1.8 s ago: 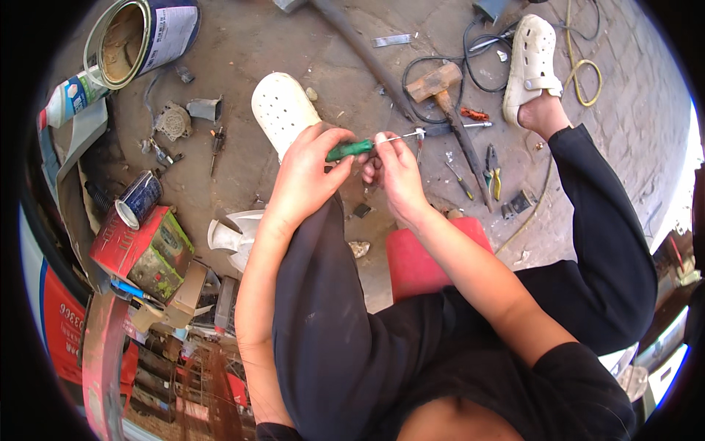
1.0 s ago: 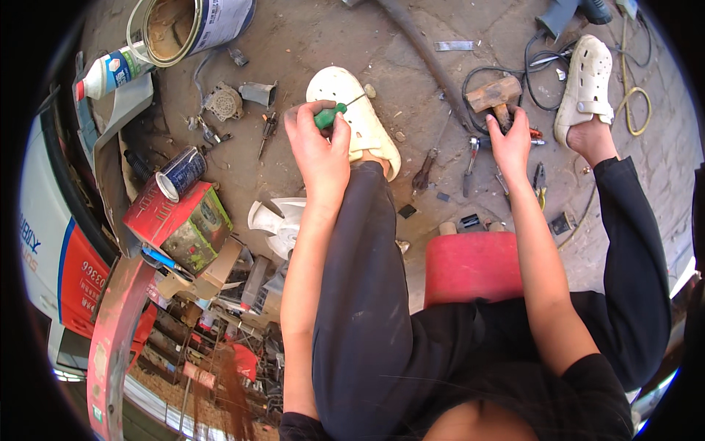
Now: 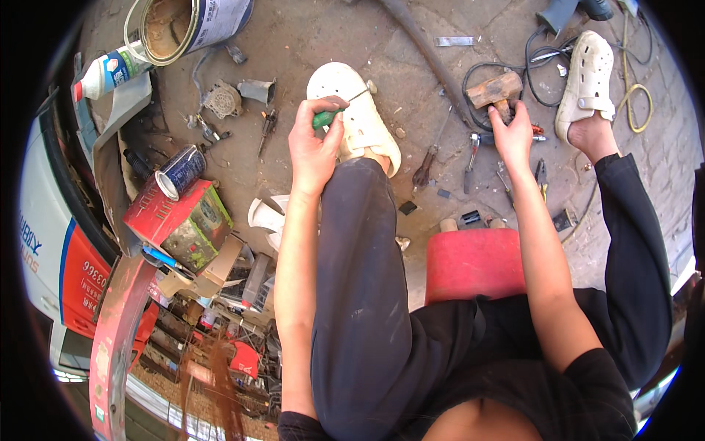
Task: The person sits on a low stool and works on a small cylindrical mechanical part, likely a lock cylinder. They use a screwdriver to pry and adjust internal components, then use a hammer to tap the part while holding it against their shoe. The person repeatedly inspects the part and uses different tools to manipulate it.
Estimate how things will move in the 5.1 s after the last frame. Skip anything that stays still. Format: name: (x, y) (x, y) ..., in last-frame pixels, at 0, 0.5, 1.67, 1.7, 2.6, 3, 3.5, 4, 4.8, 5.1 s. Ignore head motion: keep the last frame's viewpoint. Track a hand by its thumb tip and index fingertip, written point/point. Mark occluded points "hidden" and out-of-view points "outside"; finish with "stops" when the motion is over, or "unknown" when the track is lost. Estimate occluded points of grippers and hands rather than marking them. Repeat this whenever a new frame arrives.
green-handled screwdriver: (332, 115) (353, 99) (350, 111) (349, 113) (358, 122) (345, 113) (352, 122) (350, 122) stops
rusty short sledgehammer: (501, 107) (501, 105) (528, 59) (529, 61) (373, 206) (388, 178) (369, 225) (384, 217) (371, 207) (401, 149)
left hand: (341, 115)/(335, 108) (358, 101)/(354, 89) (360, 109)/(356, 103) (360, 109)/(356, 103) (375, 115)/(368, 105) (363, 107)/(356, 102) (368, 117)/(362, 111) (367, 112)/(360, 107) (368, 111)/(361, 103) (362, 111)/(358, 108)
right hand: (492, 108)/(510, 103) (489, 106)/(505, 102) (513, 87)/(503, 107) (521, 89)/(506, 109) (388, 235)/(414, 211) (395, 204)/(421, 189) (372, 247)/(406, 221) (379, 239)/(406, 210) (376, 235)/(401, 209) (408, 168)/(429, 166)

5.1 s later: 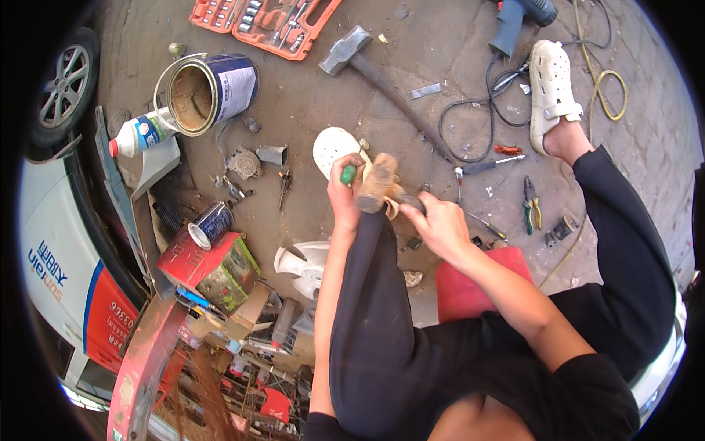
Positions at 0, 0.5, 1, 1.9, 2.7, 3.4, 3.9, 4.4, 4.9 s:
green-handled screwdriver: (349, 172) (346, 159) (355, 166) (354, 161) (349, 169) (338, 170) (382, 153) (364, 176) (374, 190)
rusty short sledgehammer: (391, 192) (418, 170) (381, 207) (396, 202) (363, 233) (461, 118) stops
small yellowish round end cap: (365, 143) (365, 143) (365, 143) (365, 143) (365, 143) (365, 143) (348, 130) (306, 172) (319, 184)
small metal cylindrical housing: hidden hidden hidden hidden hidden hidden hidden (319, 172) (334, 183)
left hand: (361, 164)/(357, 162) (358, 153)/(353, 150) (366, 157)/(357, 151) (366, 160)/(359, 153) (362, 167)/(357, 161) (345, 161)/(345, 160) (350, 165)/(331, 135) (339, 171)/(341, 162) (343, 187)/(351, 175)
right hand: (401, 207)/(422, 203) (423, 186)/(433, 182) (390, 225)/(410, 211) (395, 224)/(411, 210) (374, 250)/(400, 231) (431, 153)/(438, 141) (382, 157)/(379, 158) (364, 175)/(366, 195) (372, 196)/(376, 201)

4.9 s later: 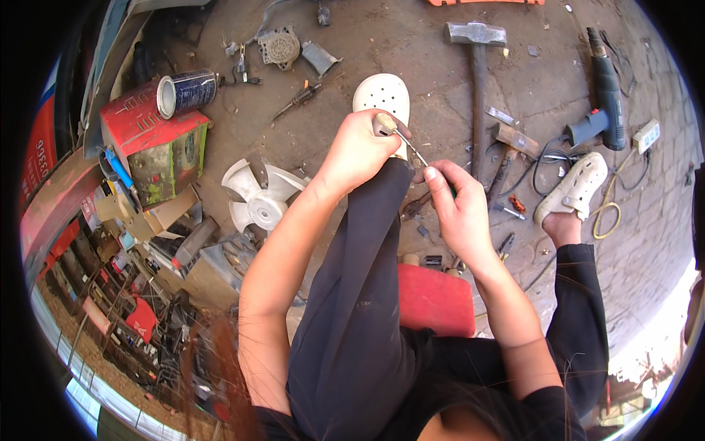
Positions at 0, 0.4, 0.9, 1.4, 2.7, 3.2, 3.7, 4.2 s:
green-handled screwdriver: (426, 166) (420, 179) (457, 145) (442, 145) (419, 149) hidden hidden hidden
small yellowish round end cap: (384, 123) (464, 80) (464, 80) (464, 80) (455, 86) (433, 125) (436, 135) (442, 136)
small metal cylindrical housing: (380, 131) (396, 150) (400, 147) (405, 147) (394, 136) (395, 143) (407, 166) (405, 166)
left hand: (389, 142)/(403, 136) (401, 161)/(414, 158) (428, 157)/(425, 147) (423, 159)/(427, 144) (407, 142)/(407, 130) (434, 149)/(422, 110) (433, 153)/(429, 120) (439, 158)/(429, 123)
right hand: (428, 172)/(421, 178) (409, 173)/(415, 171) (457, 157)/(447, 157) (449, 158)/(457, 145) (453, 95)/(460, 76) (449, 119)/(423, 111) (458, 125)/(422, 128) (461, 125)/(429, 132)

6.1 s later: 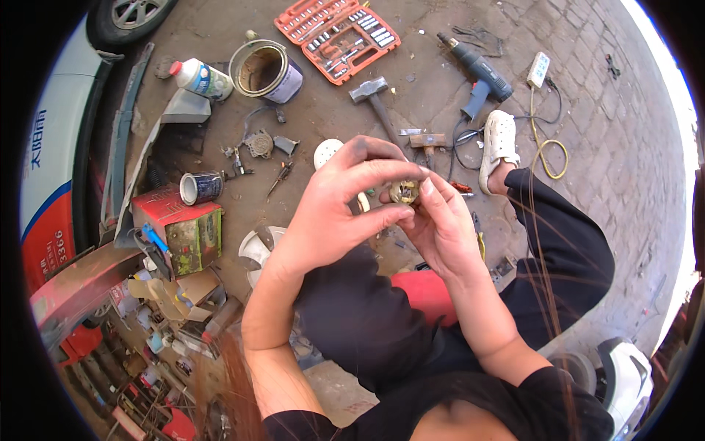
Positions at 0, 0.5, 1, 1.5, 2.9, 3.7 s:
small yellowish round end cap: (404, 192) (449, 412) (482, 424) (488, 421) (483, 399) (482, 394)
left hand: (404, 216)/(414, 170) (458, 416)/(451, 403) (477, 434)/(488, 422) (477, 423)/(489, 428) (470, 405)/(474, 398) (468, 399)/(472, 405)
right hand: (430, 178)/(401, 174) (466, 421)/(453, 398) (488, 427)/(488, 408) (490, 420)/(495, 410) (492, 404)/(498, 382) (492, 396)/(497, 379)

